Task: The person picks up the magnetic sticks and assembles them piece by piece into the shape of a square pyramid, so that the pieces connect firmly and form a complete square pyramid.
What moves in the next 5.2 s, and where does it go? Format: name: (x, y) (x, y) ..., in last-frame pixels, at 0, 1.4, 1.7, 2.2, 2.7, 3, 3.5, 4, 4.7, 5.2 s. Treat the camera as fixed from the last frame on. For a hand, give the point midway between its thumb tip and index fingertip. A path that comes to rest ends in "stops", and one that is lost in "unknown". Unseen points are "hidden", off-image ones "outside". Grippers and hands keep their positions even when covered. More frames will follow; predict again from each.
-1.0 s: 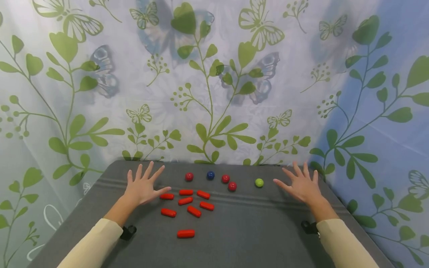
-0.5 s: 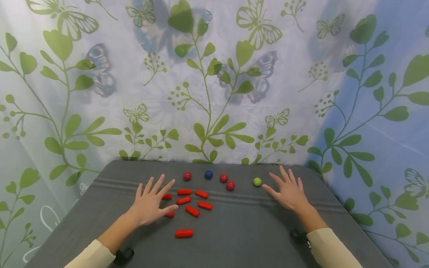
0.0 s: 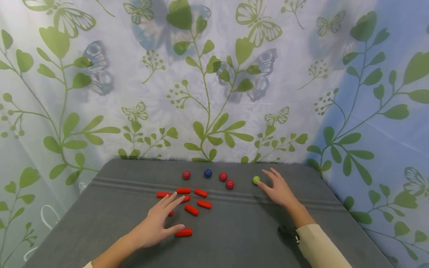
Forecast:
green magnetic ball: (256, 180) (256, 180) (256, 180) (254, 184) (251, 192) (248, 200) (246, 208) (242, 215) stops
red magnetic stick: (184, 233) (183, 232) (183, 232) (185, 230) (200, 221) (209, 218) (219, 213) (226, 214) (229, 217) (230, 215)
left hand: (187, 212) (186, 235) (184, 236) (187, 232) (203, 223) (212, 220) (222, 216) (229, 217) (229, 217) (212, 190)
right hand: (264, 177) (258, 180) (258, 180) (256, 183) (252, 192) (250, 200) (248, 209) (245, 216) stops

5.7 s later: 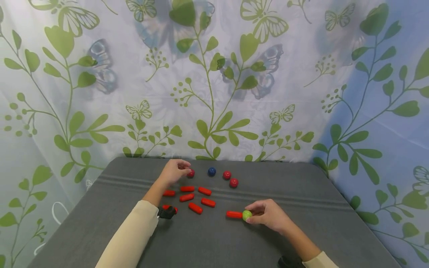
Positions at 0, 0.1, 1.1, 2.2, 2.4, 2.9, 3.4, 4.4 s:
red magnetic ball: (190, 173) (190, 173) (191, 173) (201, 179) (206, 187) (214, 203) (219, 214) (221, 217)
left hand: (193, 170) (191, 168) (194, 172) (206, 181) (211, 188) (219, 206) (223, 216) (215, 215)

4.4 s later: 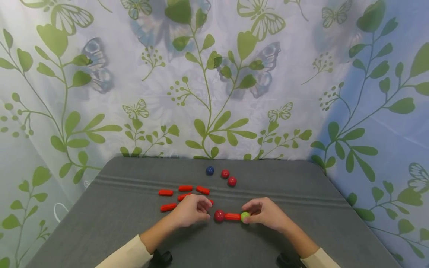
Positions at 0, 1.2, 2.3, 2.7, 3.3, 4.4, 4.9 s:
green magnetic ball: (245, 217) hidden (254, 230) (249, 231) stops
red magnetic stick: (233, 217) (232, 218) (244, 219) stops
red magnetic ball: (219, 216) (219, 216) (235, 208) (239, 206) (242, 206) stops
red magnetic stick: (168, 207) (169, 207) (199, 211) (213, 212) (222, 209) (230, 205) (231, 205)
left hand: (213, 214) (171, 210) (202, 213) (216, 214) (224, 212) (232, 207) (233, 207)
right hand: (247, 217) (233, 219) (243, 218) stops

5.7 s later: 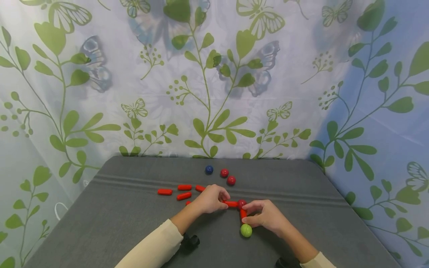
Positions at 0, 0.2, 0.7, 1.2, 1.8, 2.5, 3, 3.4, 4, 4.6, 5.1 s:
red magnetic ball: (231, 180) (231, 180) (231, 180) (231, 180) (231, 180) (230, 182) (225, 188) (221, 198) (219, 205) stops
left hand: (231, 205) (231, 203) (232, 184) (235, 179) (235, 181) (235, 183) (230, 189) (227, 200) (223, 207) stops

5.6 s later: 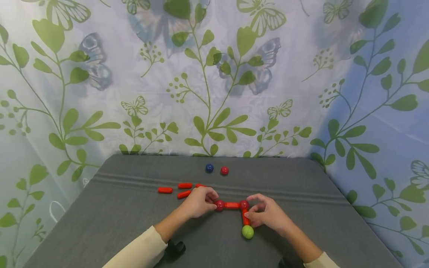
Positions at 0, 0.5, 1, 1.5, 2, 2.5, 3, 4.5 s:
green magnetic ball: (247, 232) (244, 234) (227, 240) (216, 232) (214, 233) (215, 232) (215, 232) (216, 229)
red magnetic stick: (246, 217) (244, 220) (237, 231) (230, 233) (229, 234) (230, 233) stops
red magnetic ball: (245, 205) (244, 207) (244, 219) (244, 233) (244, 235) (244, 234) stops
red magnetic stick: (232, 205) (232, 206) (235, 212) (241, 219) stops
red magnetic ball: (219, 205) (220, 205) (225, 203) (238, 206) stops
left hand: (220, 204) (222, 217) (235, 243) (222, 236) (220, 235) (199, 202) (194, 203) (203, 208)
right hand: (249, 208) (244, 207) (245, 219) (248, 217) (242, 205) stops

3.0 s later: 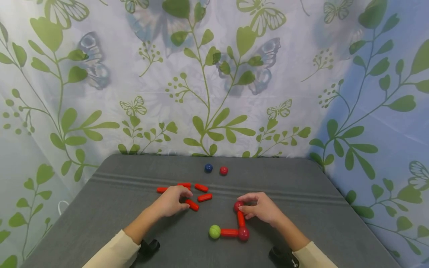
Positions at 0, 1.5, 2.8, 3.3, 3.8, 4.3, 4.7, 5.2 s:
red magnetic stick: (192, 205) (198, 206) (229, 205) stops
left hand: (193, 203) (203, 209) (232, 208) (231, 196) (227, 174) (229, 169) (229, 170) (231, 173)

